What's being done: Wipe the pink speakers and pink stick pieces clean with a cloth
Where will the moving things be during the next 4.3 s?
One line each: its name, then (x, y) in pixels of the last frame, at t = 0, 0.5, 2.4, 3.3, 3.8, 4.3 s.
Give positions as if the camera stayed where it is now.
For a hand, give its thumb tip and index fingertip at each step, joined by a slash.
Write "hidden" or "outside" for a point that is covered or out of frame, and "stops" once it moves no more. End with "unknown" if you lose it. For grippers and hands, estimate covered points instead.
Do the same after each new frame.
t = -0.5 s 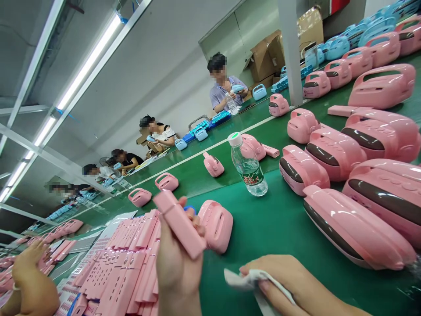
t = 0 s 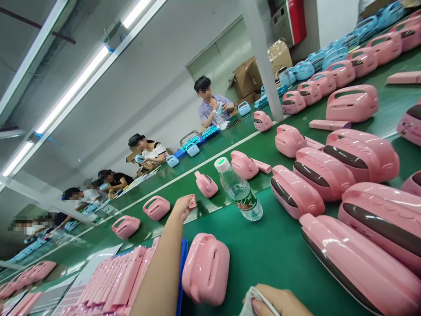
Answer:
white cloth: outside (251, 306) (226, 294) (239, 289) (243, 295) (256, 312)
pink stick piece: (192, 203) (201, 199) stops
pink speaker with handle: (206, 269) (206, 269) outside (225, 276) (235, 298) outside
left hand: (192, 191)/(194, 192) (204, 214)/(199, 220) (186, 301)/(216, 279) (207, 265)/(216, 244) unknown

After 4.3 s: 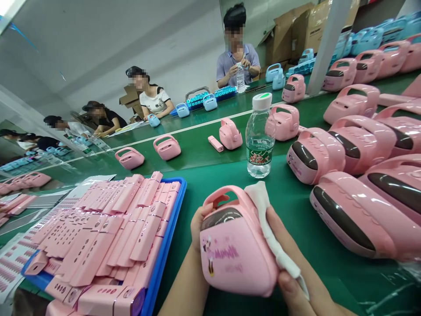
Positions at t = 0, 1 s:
white cloth: (271, 226) (258, 212)
pink speaker with handle: (237, 244) (233, 214)
left hand: (213, 201)/(226, 197) (242, 229)/(241, 228)
right hand: (275, 270)/(270, 213) (258, 232)/(249, 203)

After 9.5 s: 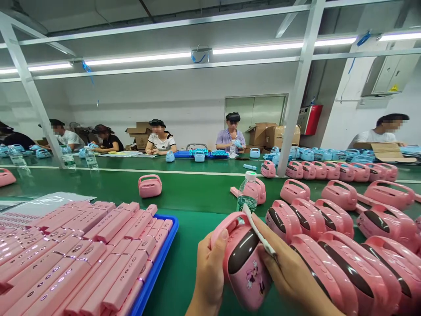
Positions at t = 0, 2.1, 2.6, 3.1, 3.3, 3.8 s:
white cloth: (258, 230) (209, 280) (209, 278) (209, 277) (212, 270) (240, 235)
pink speaker with handle: (245, 261) (210, 202) (195, 184) stops
left hand: (226, 226)/(235, 219) (198, 189)/(198, 191) (191, 180)/(188, 180) (162, 196)/(156, 194) (168, 197)/(163, 195) (216, 215)/(221, 216)
right hand: (261, 245)/(251, 217) (209, 266)/(205, 286) unknown

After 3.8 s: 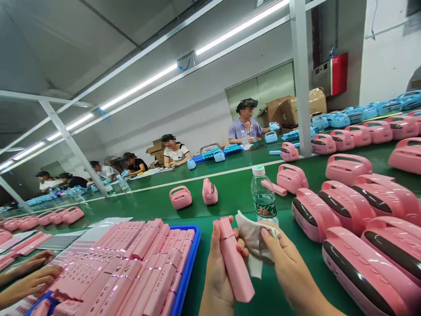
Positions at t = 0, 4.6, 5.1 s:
pink stick piece: (235, 261) (214, 196) (218, 198)
pink speaker with handle: (181, 197) (181, 197) (193, 197)
left hand: (222, 224)/(231, 222) (214, 197)/(210, 196) (200, 184)/(196, 180)

